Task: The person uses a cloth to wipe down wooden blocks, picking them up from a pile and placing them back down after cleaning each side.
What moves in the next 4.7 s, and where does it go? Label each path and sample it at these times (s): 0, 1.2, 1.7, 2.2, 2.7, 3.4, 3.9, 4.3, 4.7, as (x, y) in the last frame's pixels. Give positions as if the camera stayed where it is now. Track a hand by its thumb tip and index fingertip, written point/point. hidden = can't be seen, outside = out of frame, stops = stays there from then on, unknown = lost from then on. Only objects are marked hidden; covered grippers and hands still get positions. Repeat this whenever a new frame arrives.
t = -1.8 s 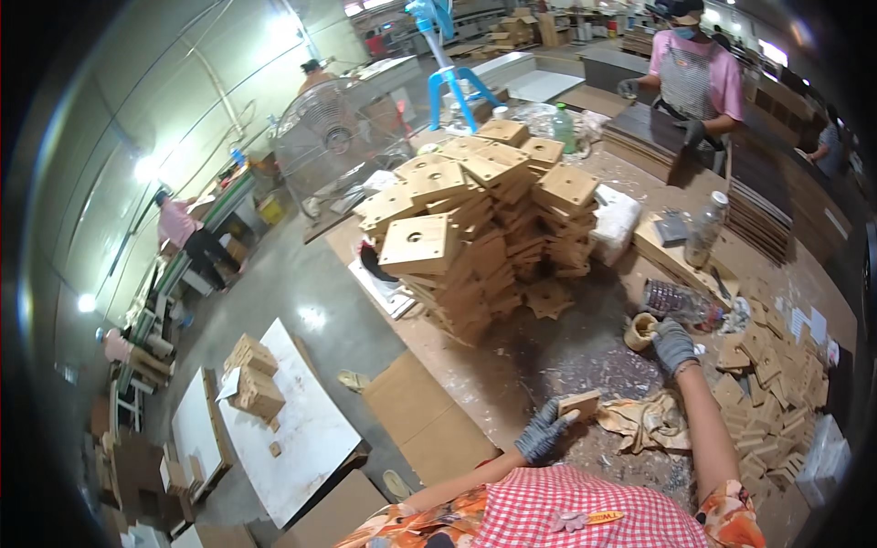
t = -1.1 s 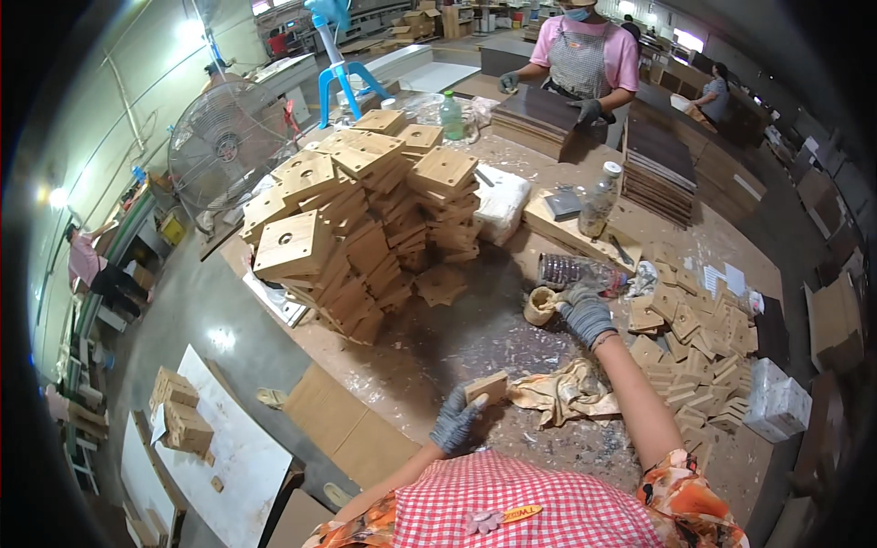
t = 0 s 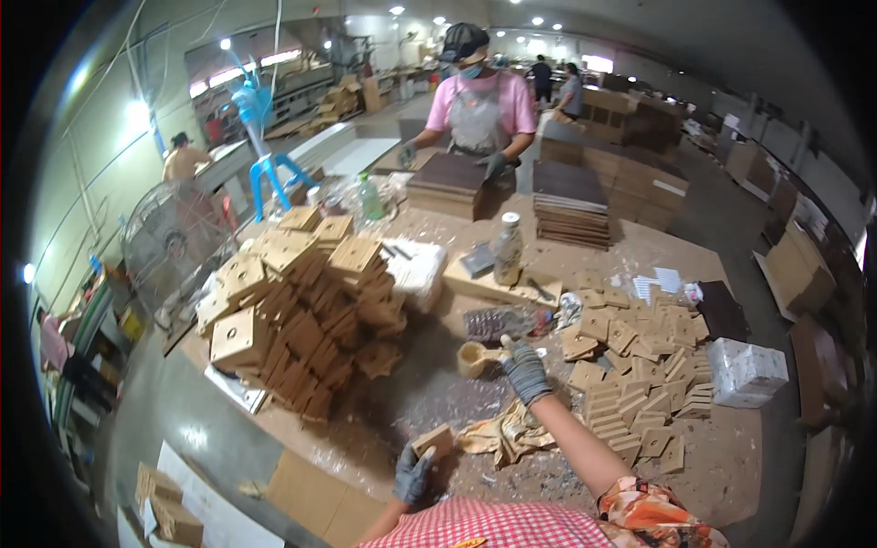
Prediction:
square wooden block with holes: (433, 441) (436, 441) (443, 447) (442, 446) (451, 446) (464, 449) (466, 446) (455, 445) (438, 438)
left hand: (433, 451)/(430, 441) (430, 460)/(420, 432) (440, 466)/(430, 440) (441, 464)/(431, 439) (443, 467)/(437, 437) (457, 465)/(454, 433) (459, 464)/(456, 437) (450, 447)/(447, 430) (417, 433)/(428, 430)
right hand: (503, 355)/(503, 344) (525, 432)/(514, 417) (518, 436)/(513, 416) (521, 441)/(515, 422) (523, 431)/(518, 412) (493, 457)/(486, 435) (492, 451)/(486, 429) (520, 424)/(518, 405) (541, 419)/(539, 401)

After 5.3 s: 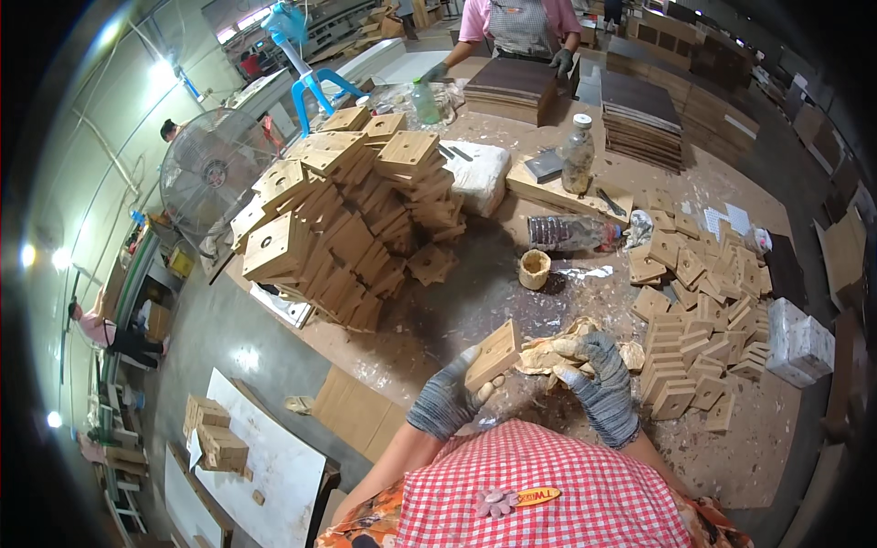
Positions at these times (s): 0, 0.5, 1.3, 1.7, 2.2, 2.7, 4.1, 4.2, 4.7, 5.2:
square wooden block with holes: (493, 355) (501, 343) (505, 371) (518, 382) (515, 380) (502, 359) (492, 361) (494, 363) (496, 360) (492, 356)
stained cream cloth: (556, 352) (556, 352) (556, 352) (556, 352) (556, 352) (556, 352) (509, 345) (510, 347) (546, 332) (536, 334)
left hand: (467, 349)/(480, 348) (488, 357)/(494, 344) (494, 393)/(490, 384) (507, 396)/(509, 386) (512, 389)/(508, 377) (490, 379)/(480, 362) (494, 383)/(486, 349) (499, 381)/(491, 347) (491, 380)/(486, 354) (495, 370)/(485, 347)
right hand: (562, 369)/(563, 347) (587, 354)/(590, 334) (605, 342)/(603, 323) (543, 371)/(543, 344) (579, 311)/(579, 294) (556, 268)/(558, 254) (538, 353)/(539, 344) (529, 359)/(535, 341) (557, 331)/(560, 322) (543, 344)/(545, 327)

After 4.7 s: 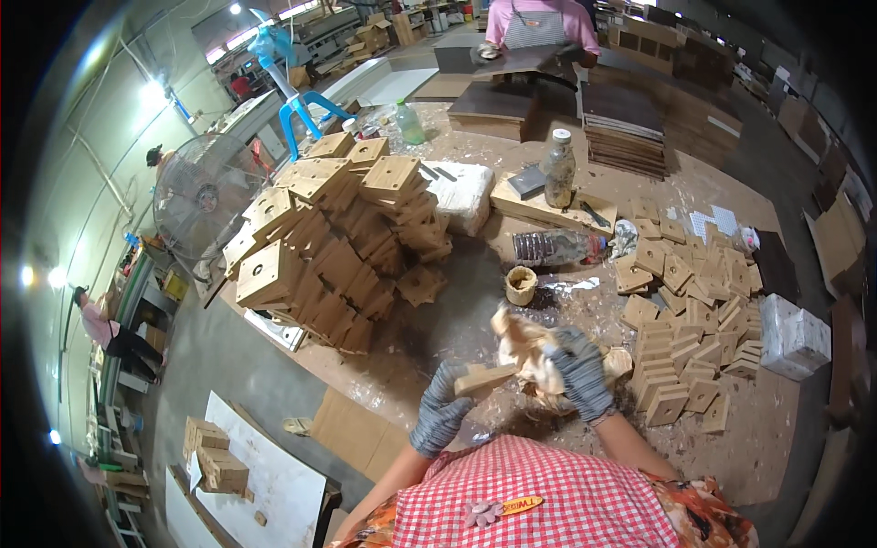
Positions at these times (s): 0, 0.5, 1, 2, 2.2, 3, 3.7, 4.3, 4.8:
square wooden block with holes: (485, 378) (480, 376) (480, 382) (486, 405) (486, 417) (483, 407) (476, 380) (502, 379) (514, 372)
stained cream cloth: (530, 351) (522, 351) (518, 352) (468, 355) (457, 374) (479, 354) (509, 347) (518, 351) (518, 351)
left hand: (481, 398)/(475, 373) (485, 388)/(474, 366) (484, 387)/(474, 370) (457, 357)/(478, 358) (461, 368)/(479, 353) (461, 361)/(482, 352) (441, 349)/(468, 357) (467, 365)/(494, 379) (464, 370)/(484, 382)
right hand: (545, 348)/(547, 338) (531, 361)/(532, 344) (545, 355)/(543, 332) (505, 384)/(499, 364) (495, 402)/(492, 378) (506, 363)/(501, 357) (524, 355)/(525, 335) (526, 384)/(531, 367) (539, 374)/(536, 385)

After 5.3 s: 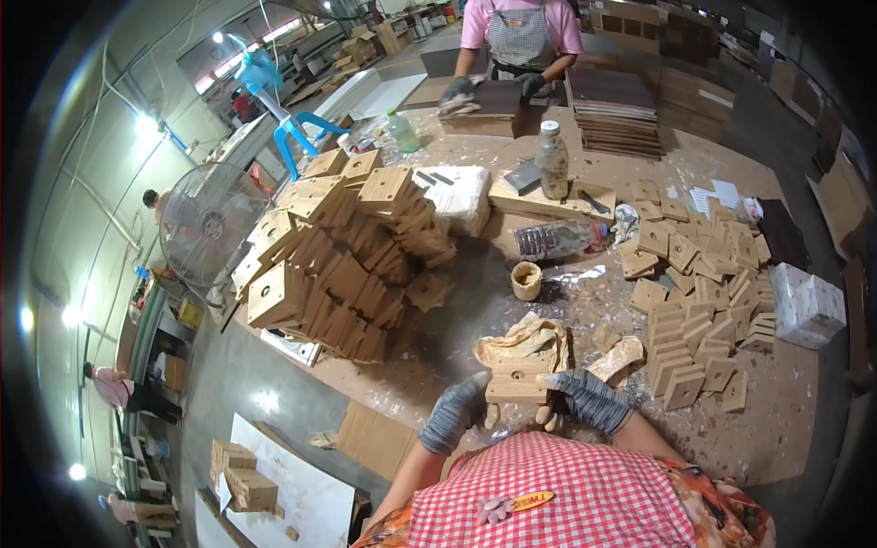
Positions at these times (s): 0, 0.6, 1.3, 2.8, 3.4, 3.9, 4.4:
square wooden block with holes: (519, 381) (516, 383) (518, 384) (685, 391) stops
tan lump of putty: (604, 336) (604, 336) (604, 336) (534, 390) (493, 414) (455, 433) (413, 463)
left hand: (480, 373)/(496, 388) (497, 388)/(502, 379) (495, 380)/(502, 391) (507, 377)/(524, 378) (475, 392)/(493, 397) (436, 421)/(453, 427) (397, 452)/(419, 445)
right hand: (546, 378)/(542, 400) (534, 409)/(546, 408) (544, 406)/(555, 401) (559, 373)/(563, 354) (544, 290)/(545, 277) (526, 263)/(532, 252) (524, 266)/(532, 267)

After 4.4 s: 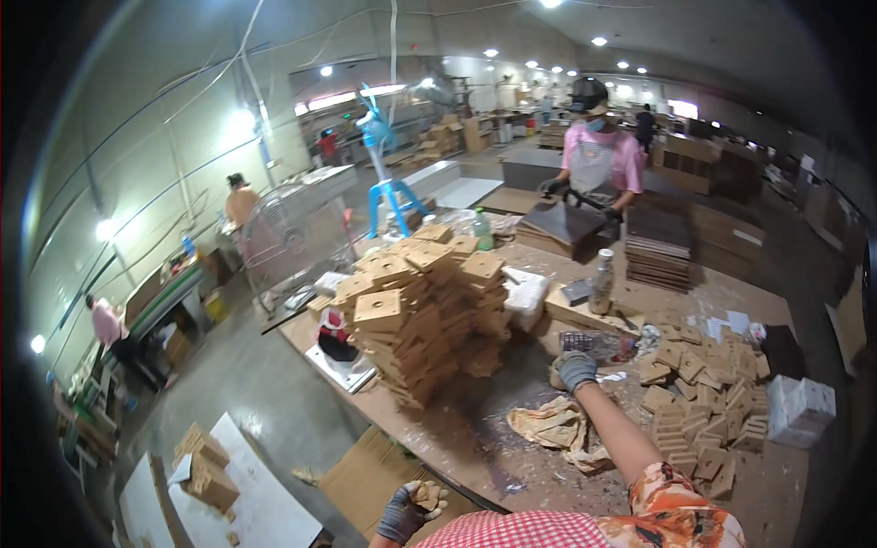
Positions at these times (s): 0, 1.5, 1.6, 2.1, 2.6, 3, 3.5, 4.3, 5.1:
tan lump of putty: (428, 496) (489, 452) (497, 455) (500, 439) (510, 439) (529, 444) (549, 452) (542, 452) (527, 442)
left hand: (412, 486)/(432, 486) (481, 461)/(489, 440) (494, 469)/(502, 446) (501, 458)/(508, 424) (517, 456)/(520, 426) (527, 462)/(530, 437) (541, 469)/(543, 451) (537, 471)/(542, 452) (533, 452)/(529, 447)
right hand: (555, 362)/(561, 364) (544, 472)/(535, 468) (547, 478)/(539, 474) (552, 460)/(548, 455) (538, 460)/(548, 449) (549, 464)/(552, 448) (575, 461)/(573, 456) (574, 459)/(571, 459) (551, 459)/(552, 447)

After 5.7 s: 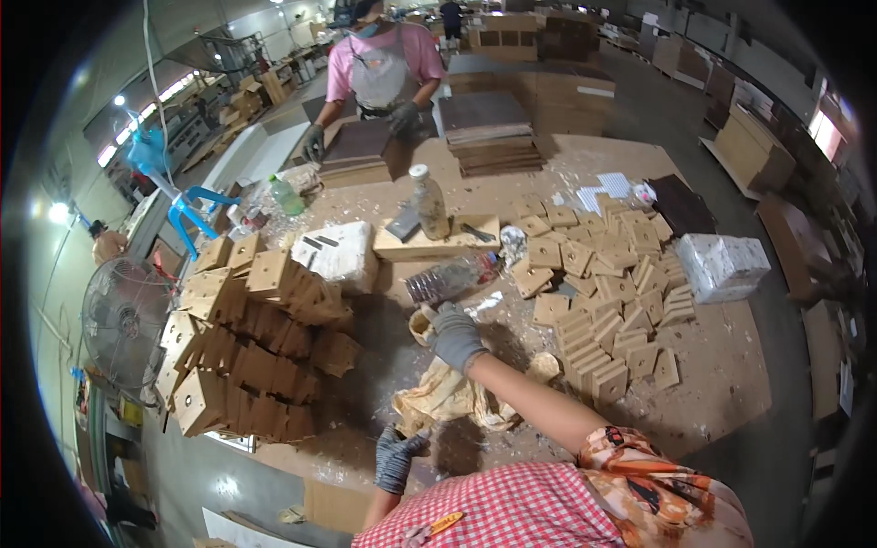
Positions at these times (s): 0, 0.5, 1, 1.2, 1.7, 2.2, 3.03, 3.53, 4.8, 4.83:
square wooden block with holes: (611, 382) (611, 382) (611, 382) (611, 382) (602, 393) (587, 399) (455, 481) (450, 479) (462, 489) (461, 490)
tan lump of putty: (408, 426) (478, 397) (595, 403) (598, 394) hidden hidden hidden hidden hidden hidden
left hand: (424, 432)/(416, 422) (486, 420)/(465, 386) (492, 432)/(490, 417) (469, 434)/(470, 423) (477, 436)/(479, 423) (477, 436)/(481, 423) (465, 454)/(475, 442) (467, 464)/(468, 446) (472, 469)/(472, 445) (473, 469)/(473, 445)
right hand: (429, 336)/(436, 314) (490, 398)/(474, 396) (601, 401)/(609, 392) (602, 394)/(606, 389) (609, 389)/(608, 385) (600, 392)/(598, 389) (506, 428)/(504, 414) (527, 416)/(517, 405) (518, 442)/(513, 420) (516, 443)/(512, 421)

